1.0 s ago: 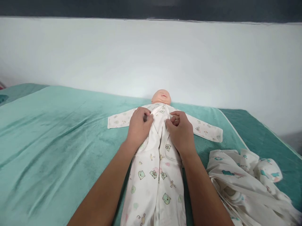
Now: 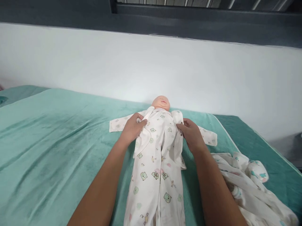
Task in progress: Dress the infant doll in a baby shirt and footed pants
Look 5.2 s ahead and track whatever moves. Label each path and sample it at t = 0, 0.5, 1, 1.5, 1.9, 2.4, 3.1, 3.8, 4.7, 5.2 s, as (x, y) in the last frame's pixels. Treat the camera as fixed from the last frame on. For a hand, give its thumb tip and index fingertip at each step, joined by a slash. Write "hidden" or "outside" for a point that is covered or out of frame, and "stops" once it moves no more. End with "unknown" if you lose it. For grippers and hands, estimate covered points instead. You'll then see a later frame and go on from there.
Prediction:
infant doll with white cloth body: (159, 130) (159, 130) (159, 130) (159, 130) (158, 128) (162, 129) (169, 131) (162, 130) (160, 128) (155, 124)
green-print white baby shirt: (145, 131) (136, 128) (136, 136) (134, 133) (131, 133) (133, 134) (136, 135) (133, 134) (188, 140) (189, 141)
left hand: (147, 120)/(143, 122) (121, 125)/(124, 121) (143, 118)/(148, 111) (132, 116)/(136, 113) (132, 115)/(136, 112) (130, 114)/(134, 111) (133, 123)/(135, 117) (129, 118)/(130, 116) (183, 125)/(180, 127) (179, 126)/(180, 123)
right hand: (178, 124)/(177, 121) (191, 124)/(190, 118) (172, 119)/(168, 114) (184, 118)/(177, 117) (141, 119)/(139, 117) (144, 117)/(142, 116) (148, 112)/(146, 113) (159, 108)/(155, 107) (189, 122)/(186, 120) (191, 124)/(186, 120)

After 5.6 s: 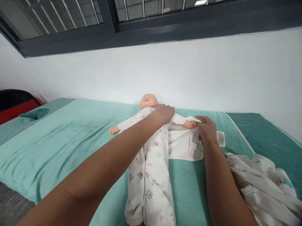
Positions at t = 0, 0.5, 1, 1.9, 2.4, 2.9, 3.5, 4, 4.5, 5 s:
infant doll with white cloth body: (149, 122) (153, 126) (157, 129) stops
green-print white baby shirt: (183, 141) (186, 144) (183, 148) stops
green-print white baby pants: (150, 171) (150, 171) (152, 160) (148, 172) (149, 179) (148, 184) (152, 176) (152, 182) stops
left hand: (165, 118)/(170, 113) (179, 125)/(181, 118) (155, 116)/(156, 115) (150, 121)/(145, 128) (140, 136)/(134, 141) (139, 149)/(134, 150) (141, 137)/(139, 138) (143, 148)/(135, 151) (141, 146)/(132, 153) (144, 149)/(140, 148)
right hand: (196, 124)/(195, 117) (207, 119)/(210, 116) (171, 117)/(169, 117) (156, 126)/(165, 131) (168, 136)/(171, 139) (167, 149)/(172, 150) (168, 142)/(172, 142) (161, 154)/(172, 153) (161, 151)/(168, 151) (165, 148)/(168, 140)

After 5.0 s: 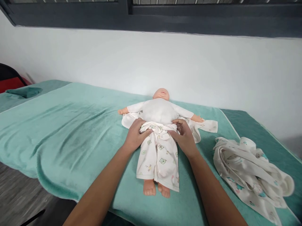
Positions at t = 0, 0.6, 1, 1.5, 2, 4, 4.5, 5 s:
left hand: (152, 128)/(148, 128) (151, 128)/(148, 128) (146, 111)/(145, 107) (152, 108)/(150, 102) (149, 110)/(152, 107) (147, 112)/(148, 110) (146, 114)/(148, 111) (145, 116)/(145, 114)
right hand: (171, 128)/(174, 122) (172, 111)/(167, 113) (172, 111)/(172, 106) (172, 111)/(169, 107) (171, 113)/(169, 107) (175, 114)/(172, 110) (175, 116)/(172, 112) (174, 122)/(175, 117)

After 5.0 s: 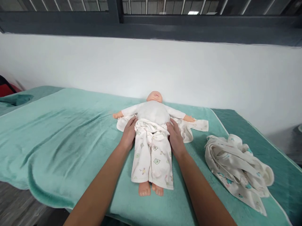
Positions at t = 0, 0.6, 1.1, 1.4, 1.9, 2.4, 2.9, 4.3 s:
green-print white baby pants: (153, 154) (153, 161) (154, 165) (155, 165) (153, 164) (153, 193) (153, 207) hidden
left hand: (139, 119)/(139, 116) (143, 138)/(138, 141) (144, 160)/(138, 150) (137, 156)/(133, 161) (150, 196)/(144, 159) (132, 195)/(143, 183) (130, 215)/(140, 201) unknown
right hand: (167, 123)/(168, 118) (157, 140)/(165, 146) (157, 167)/(162, 153) (165, 160)/(170, 166) (153, 201)/(159, 165) (163, 202)/(161, 190) outside/(157, 210) unknown

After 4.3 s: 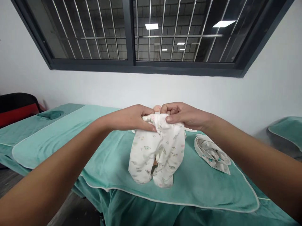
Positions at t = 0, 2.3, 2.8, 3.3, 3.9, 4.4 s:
infant doll with white cloth body: (157, 112) (155, 120) (129, 116) (121, 114) (122, 118) (122, 118)
green-print white baby shirt: (176, 131) (176, 131) (176, 131) (176, 131) (167, 131) (176, 134)
green-print white baby pants: (157, 148) (134, 142) (134, 142) (134, 142) (141, 139) (176, 139)
left hand: (158, 126)/(152, 124) (149, 117)/(149, 119) (122, 113)/(123, 116) (115, 114)/(117, 115) (143, 137)/(145, 135) (158, 117)/(160, 116)
right hand: (166, 120)/(164, 117) (155, 106)/(157, 108) (134, 102)/(139, 103) unknown

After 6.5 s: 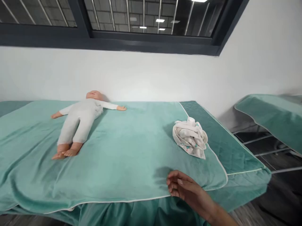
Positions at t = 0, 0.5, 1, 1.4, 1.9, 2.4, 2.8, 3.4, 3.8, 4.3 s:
teal-print white baby shirt: (189, 138) (189, 138) (189, 138) (185, 133) (179, 140) (137, 136) (134, 138) (122, 139) (113, 138) (129, 124)
teal-print white footed pants: (194, 127) (194, 127) (192, 130) (196, 129) (191, 130) (203, 139) (193, 143) (190, 141) stops
right hand: (177, 179)/(169, 177) (194, 137)/(192, 133) (185, 126)/(185, 125) (186, 138)/(186, 128) (184, 137)/(188, 136) (201, 130)/(203, 122) (191, 139)/(189, 129) (139, 124)/(141, 120) (137, 113)/(135, 113) (164, 106)/(154, 104)

